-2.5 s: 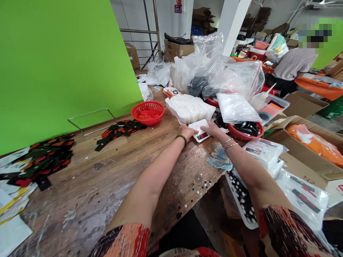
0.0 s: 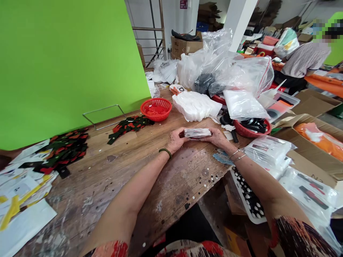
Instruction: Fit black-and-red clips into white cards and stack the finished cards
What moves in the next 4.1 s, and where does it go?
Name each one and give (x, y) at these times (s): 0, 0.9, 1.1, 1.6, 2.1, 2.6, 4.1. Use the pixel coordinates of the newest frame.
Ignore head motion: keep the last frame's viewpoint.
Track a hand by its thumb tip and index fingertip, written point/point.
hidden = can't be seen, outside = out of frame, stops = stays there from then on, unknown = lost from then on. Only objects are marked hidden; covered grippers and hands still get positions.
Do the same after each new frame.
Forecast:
stack of finished cards: (197, 133) (208, 121) (208, 122) (208, 122) (208, 122) (209, 120) (213, 120)
left hand: (190, 138)/(190, 132) (209, 125)/(205, 125) (210, 123)/(205, 124) (208, 120)/(205, 124) (201, 121)/(199, 121) (211, 127)/(204, 122) (212, 127)/(206, 123)
right hand: (200, 140)/(200, 134) (210, 120)/(212, 119) (212, 120)/(214, 117) (213, 130)/(215, 120) (211, 129)/(213, 119) (211, 128)/(211, 119) unknown

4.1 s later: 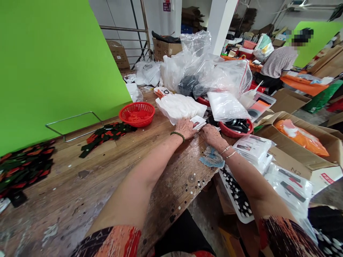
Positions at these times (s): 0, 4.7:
stack of finished cards: (198, 123) (192, 130)
left hand: (198, 130)/(192, 126) outside

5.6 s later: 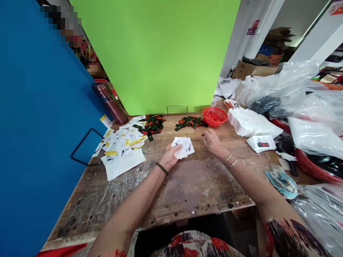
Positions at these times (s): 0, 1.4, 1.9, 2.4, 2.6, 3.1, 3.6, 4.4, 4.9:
bunch of white cards: (183, 147) (182, 147) (191, 155) (190, 151) (191, 151) (190, 151) (191, 153) (198, 154) (186, 151)
black-and-red clip: hidden hidden hidden hidden hidden (219, 131) (224, 144) (229, 144) (229, 144)
left hand: (184, 147)/(182, 141) (183, 145)/(180, 141) (194, 152)/(188, 147) (195, 150)/(189, 146) (196, 149)/(189, 146) (195, 150)/(188, 145) (197, 151)/(190, 147) (202, 148)/(194, 148) (191, 145)/(183, 144)
right hand: (202, 137)/(201, 137) (180, 135)/(177, 134) (196, 152)/(200, 153) (225, 144)/(224, 144) (220, 136)/(219, 135) (220, 133)/(219, 134) (224, 147)/(224, 145) (203, 153)/(208, 153) (222, 148)/(222, 148)

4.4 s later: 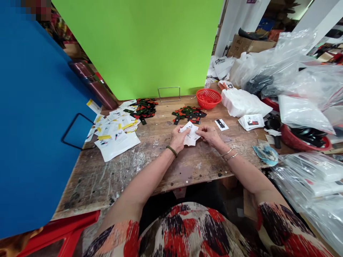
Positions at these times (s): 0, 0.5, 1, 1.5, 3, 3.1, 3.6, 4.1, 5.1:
bunch of white cards: (190, 133) (178, 131) (179, 131) (179, 131) (181, 133) (181, 133) (180, 132) (180, 133) (173, 132)
black-and-red clip: hidden hidden (200, 117) (207, 118) hidden (210, 128) stops
black-and-red clip: hidden hidden hidden hidden hidden hidden (203, 114) (202, 120) (201, 132)
left hand: (193, 127)/(186, 128) (182, 125)/(175, 125) (182, 127)/(176, 126) (182, 127)/(176, 126) (184, 130)/(178, 127) (184, 130)/(178, 127) (183, 129)/(176, 126) (182, 130)/(177, 127) (176, 128)/(171, 125)
right hand: (195, 132)/(199, 133) (213, 128)/(213, 128) (201, 119)/(199, 119) (207, 121)/(204, 121) (205, 122)/(205, 121) (204, 117)/(203, 116) (202, 116)/(202, 117) (188, 126)/(190, 127) (189, 117)/(188, 118)

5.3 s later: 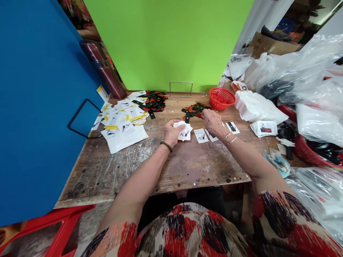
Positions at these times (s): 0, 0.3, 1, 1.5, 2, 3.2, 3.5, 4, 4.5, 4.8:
bunch of white cards: (183, 131) (184, 132) (185, 129) (173, 123) (172, 123) (179, 126) (187, 131) (198, 141) (199, 142) (191, 136)
white card: hidden hidden hidden (193, 128) (183, 130) (188, 137) stops
black-and-red clip: (203, 115) (202, 121) (200, 136) (200, 136) (200, 136) (200, 136) (200, 136) hidden hidden hidden
black-and-red clip: hidden hidden hidden hidden (186, 114) (187, 135) hidden hidden hidden hidden
left hand: (187, 126)/(181, 122) (187, 126)/(182, 123) (187, 126)/(181, 122) (175, 119)/(169, 117) (171, 120)/(168, 117) (176, 125)/(178, 120) (188, 127)/(185, 121) (202, 138)/(195, 132) (199, 140)/(194, 132) (193, 133)/(186, 127)
right hand: (202, 116)/(202, 116) (197, 134)/(196, 135) (191, 122)/(195, 125) (195, 123)/(198, 124) (187, 118)/(189, 115) (188, 134)/(190, 135) (194, 124)/(198, 125) (205, 134)/(207, 138) (209, 142)/(206, 139) (208, 137)/(208, 140)

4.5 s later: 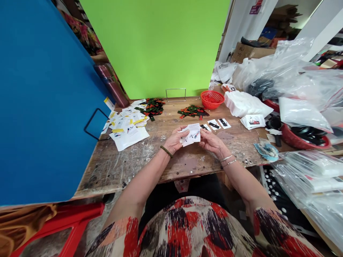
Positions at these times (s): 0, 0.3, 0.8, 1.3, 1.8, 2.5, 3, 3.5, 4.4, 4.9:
bunch of white cards: (191, 134) (184, 131) (176, 129) (186, 134) (192, 137) (188, 143) (189, 145) (196, 146) (199, 149) (203, 149)
left hand: (191, 133)/(187, 127) (185, 128)/(180, 124) (176, 126)/(171, 123) (188, 131)/(182, 127) (194, 136)/(187, 132) (190, 140)/(186, 138) (193, 139)/(189, 138) (199, 142)/(193, 140) (203, 143)/(197, 142) (208, 146)/(202, 145)
right hand: (198, 132)/(197, 131) (199, 130)/(200, 134) (193, 129)/(192, 127) (187, 132)/(192, 135) (267, 149)/(268, 153) (192, 139)/(200, 142) (197, 141)/(201, 144) (207, 142)/(207, 145) (209, 142)/(206, 144) (210, 143)/(212, 147)

